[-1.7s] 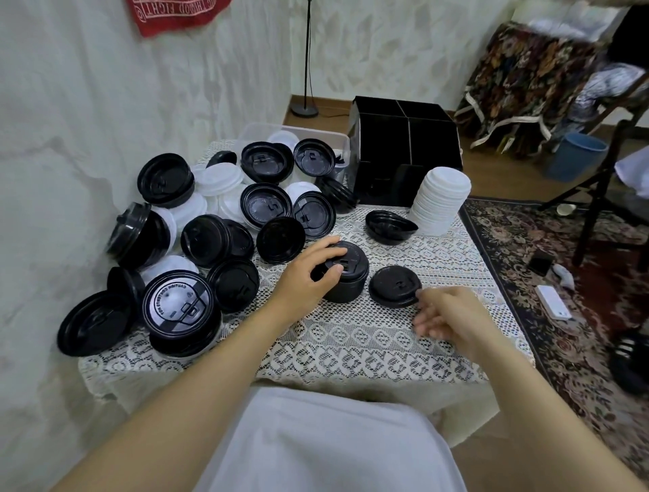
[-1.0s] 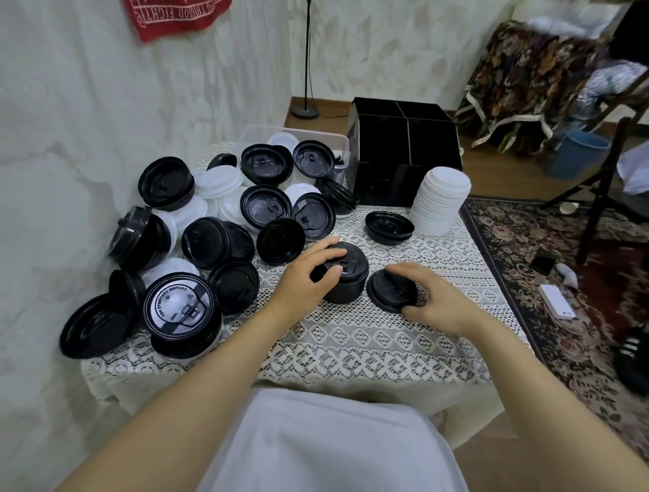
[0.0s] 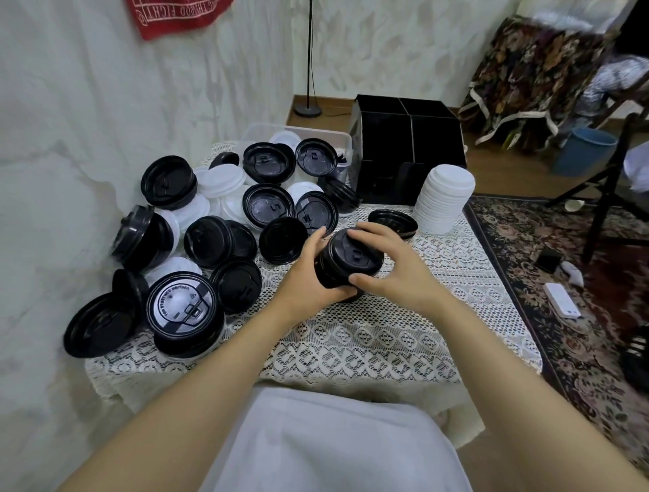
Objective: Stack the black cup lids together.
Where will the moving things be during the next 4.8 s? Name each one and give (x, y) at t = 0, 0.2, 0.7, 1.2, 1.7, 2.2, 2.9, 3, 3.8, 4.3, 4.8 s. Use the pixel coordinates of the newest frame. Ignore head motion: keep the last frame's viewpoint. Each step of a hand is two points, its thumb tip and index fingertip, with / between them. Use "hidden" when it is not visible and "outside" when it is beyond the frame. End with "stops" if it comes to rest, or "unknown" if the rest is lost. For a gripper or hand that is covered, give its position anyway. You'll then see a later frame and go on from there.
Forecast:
stack of black cup lids: (339, 276) (339, 277) (343, 276) (347, 269) (346, 270) (345, 270) (346, 270) (347, 270) (339, 258) (369, 279) (373, 285)
black cup lid: (355, 253) (348, 257) (347, 258) (348, 257) (347, 257) (346, 258) (347, 258) (349, 257) (338, 244) (370, 263) (374, 268)
black cup lid: (392, 222) (392, 222) (392, 222) (386, 221) (393, 212) (398, 263) (398, 274) (401, 275) (368, 298) (373, 314) hidden
left hand: (358, 289)/(326, 227) (358, 287)/(322, 224) (349, 281)/(335, 229) (354, 270)/(342, 233) (351, 271)/(341, 234) (352, 270)/(341, 234) (351, 301)/(341, 234) (350, 302)/(341, 234) (353, 289)/(323, 224) (378, 308)/(359, 238) (379, 315)/(363, 245)
right hand: (350, 278)/(347, 230) (342, 282)/(338, 237) (344, 274)/(337, 244) (384, 234)/(385, 211) (399, 223)/(397, 220) (423, 264)/(412, 255) (385, 300)/(401, 250) (391, 300)/(402, 252) (374, 308)/(380, 261) (412, 291)/(402, 263) (403, 308)/(385, 270)

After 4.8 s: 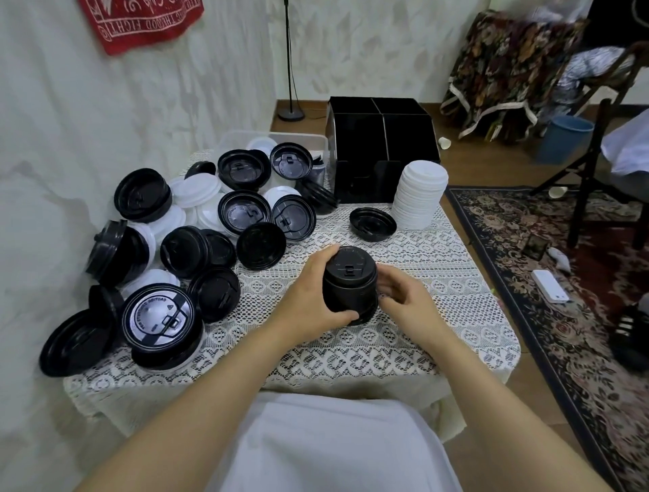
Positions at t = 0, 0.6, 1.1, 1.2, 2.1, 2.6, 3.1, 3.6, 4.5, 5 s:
stack of black cup lids: (351, 284) (329, 271) (327, 271) (327, 271) (327, 272) (326, 272) (326, 273) (328, 272) (309, 256) (340, 274)
black cup lid: (351, 267) (329, 254) (329, 257) (328, 257) (328, 256) (326, 256) (328, 256) (328, 255) (304, 239) (338, 252)
black cup lid: (372, 224) (372, 224) (372, 224) (372, 224) (372, 223) (386, 248) (379, 271) (379, 271) (344, 294) (348, 310)
left hand: (358, 313)/(339, 246) (337, 301)/(318, 233) (331, 288)/(321, 237) (330, 285)/(319, 237) (336, 280)/(320, 235) (336, 279)/(319, 234) (335, 279)/(319, 235) (338, 317)/(319, 235) (320, 294)/(292, 225) (346, 309)/(331, 233)
right hand: (382, 305)/(362, 268) (339, 306)/(336, 251) (328, 293)/(337, 250) (329, 293)/(337, 249) (370, 242)/(370, 230) (401, 255)/(395, 255) (405, 294)/(399, 300) (373, 295)/(373, 254) (331, 324)/(356, 259) (372, 316)/(371, 258)

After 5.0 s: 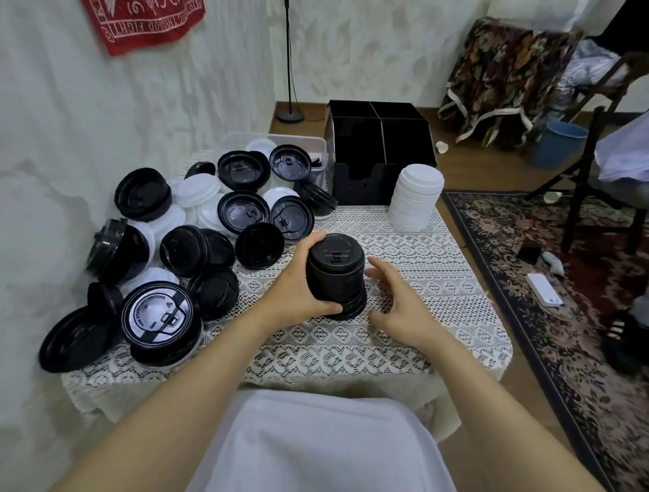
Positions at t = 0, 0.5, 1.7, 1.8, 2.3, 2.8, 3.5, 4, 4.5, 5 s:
black cup lid: (260, 246) (260, 246) (265, 241) (265, 243) (285, 277) (288, 295) (286, 298) (282, 278) (342, 251) (341, 258)
left hand: (342, 308)/(328, 234) (345, 318)/(332, 242) (261, 244)/(262, 211) (256, 242)/(250, 209) (262, 286)/(278, 271) (308, 307)/(283, 260) (302, 317)/(283, 254) (298, 299)/(280, 247) (346, 270)/(342, 224) (350, 281)/(342, 236)
right hand: (368, 316)/(367, 259) (354, 306)/(364, 250) (322, 304)/(335, 250) (321, 304)/(334, 250) (329, 301)/(344, 246) (332, 296)/(349, 244) (332, 300)/(347, 244) (331, 305)/(352, 240) (329, 302)/(349, 243) (340, 297)/(354, 237)

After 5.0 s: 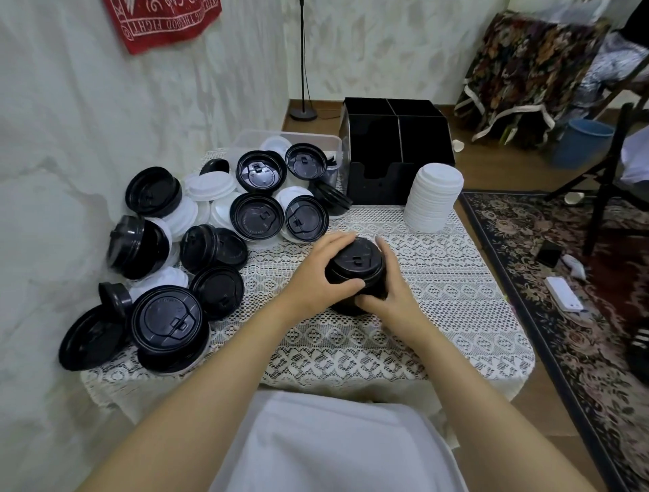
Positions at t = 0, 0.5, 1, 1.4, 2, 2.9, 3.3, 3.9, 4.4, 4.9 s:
black cup lid: (306, 218) (306, 218) (306, 216) (303, 238) (295, 274) (296, 266) (324, 235) (355, 255) stops
left hand: (364, 283)/(357, 236) (360, 280)/(354, 235) (284, 256)/(293, 249) (288, 238)/(289, 231) (291, 288)/(274, 250) (308, 282)/(286, 241) (336, 254)/(311, 209) (366, 275)/(345, 227) (370, 278)/(351, 231) (362, 274)/(349, 233)
right hand: (354, 299)/(369, 238) (368, 249)/(351, 241) (368, 252)/(353, 239) (369, 253)/(354, 239) (370, 254)/(355, 238) (370, 252)/(355, 238) (372, 248)/(358, 234) (383, 250)/(359, 239) (384, 251)/(361, 237) (383, 257)/(363, 241)

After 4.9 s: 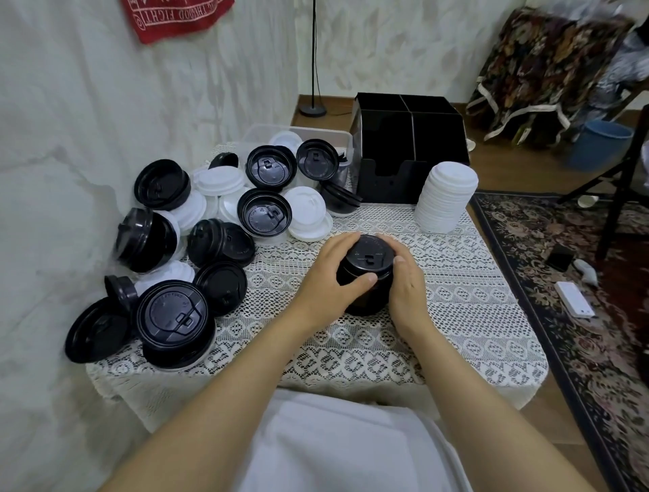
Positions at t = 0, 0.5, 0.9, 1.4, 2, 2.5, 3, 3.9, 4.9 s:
black cup lid: (264, 212) (264, 212) (264, 210) (273, 217) (299, 248) (302, 292) (301, 291) (300, 273) (365, 253)
left hand: (372, 273)/(360, 232) (367, 271)/(361, 233) (283, 246)/(282, 226) (277, 252)/(278, 242) (283, 213)/(300, 215) (314, 256)/(316, 258) (326, 299)/(295, 256) (314, 294)/(289, 244) (376, 278)/(358, 224)
right hand: (394, 257)/(374, 240) (381, 252)/(364, 240) (380, 252)/(366, 240) (379, 253)/(366, 241) (381, 253)/(367, 239) (381, 254)/(368, 240) (381, 253)/(366, 239) (381, 254)/(367, 241) (393, 249)/(372, 234)

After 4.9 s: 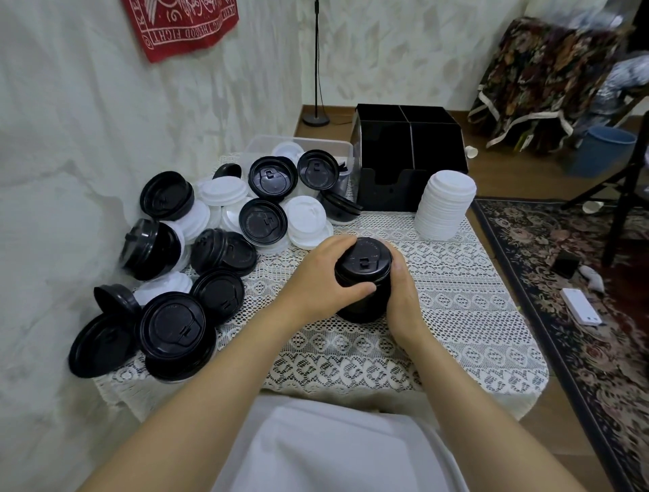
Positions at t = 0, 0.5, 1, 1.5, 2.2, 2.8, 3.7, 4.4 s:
stack of black cup lids: (362, 287) (364, 284) (367, 284) (341, 297) (299, 324) (302, 327) (295, 328) (295, 327)
black cup lid: (363, 261) (366, 261) (368, 261) (341, 272) (299, 300) (300, 303) stops
black cup lid: (172, 325) (172, 325) (172, 325) (172, 325) (172, 325) (172, 325) (172, 325) (192, 310)
left hand: (375, 285)/(357, 233) (376, 285)/(359, 236) (377, 280)/(363, 250) (353, 298)/(340, 257) (308, 330)/(295, 281) (311, 335)/(293, 288) (196, 379)/(188, 341) (204, 345)/(199, 333)
right hand: (392, 257)/(371, 242) (391, 260)/(374, 241) (391, 264)/(373, 246) (368, 276)/(350, 254) (326, 304)/(307, 278) (328, 304)/(310, 286) (293, 316)/(305, 279) (296, 316)/(306, 279)

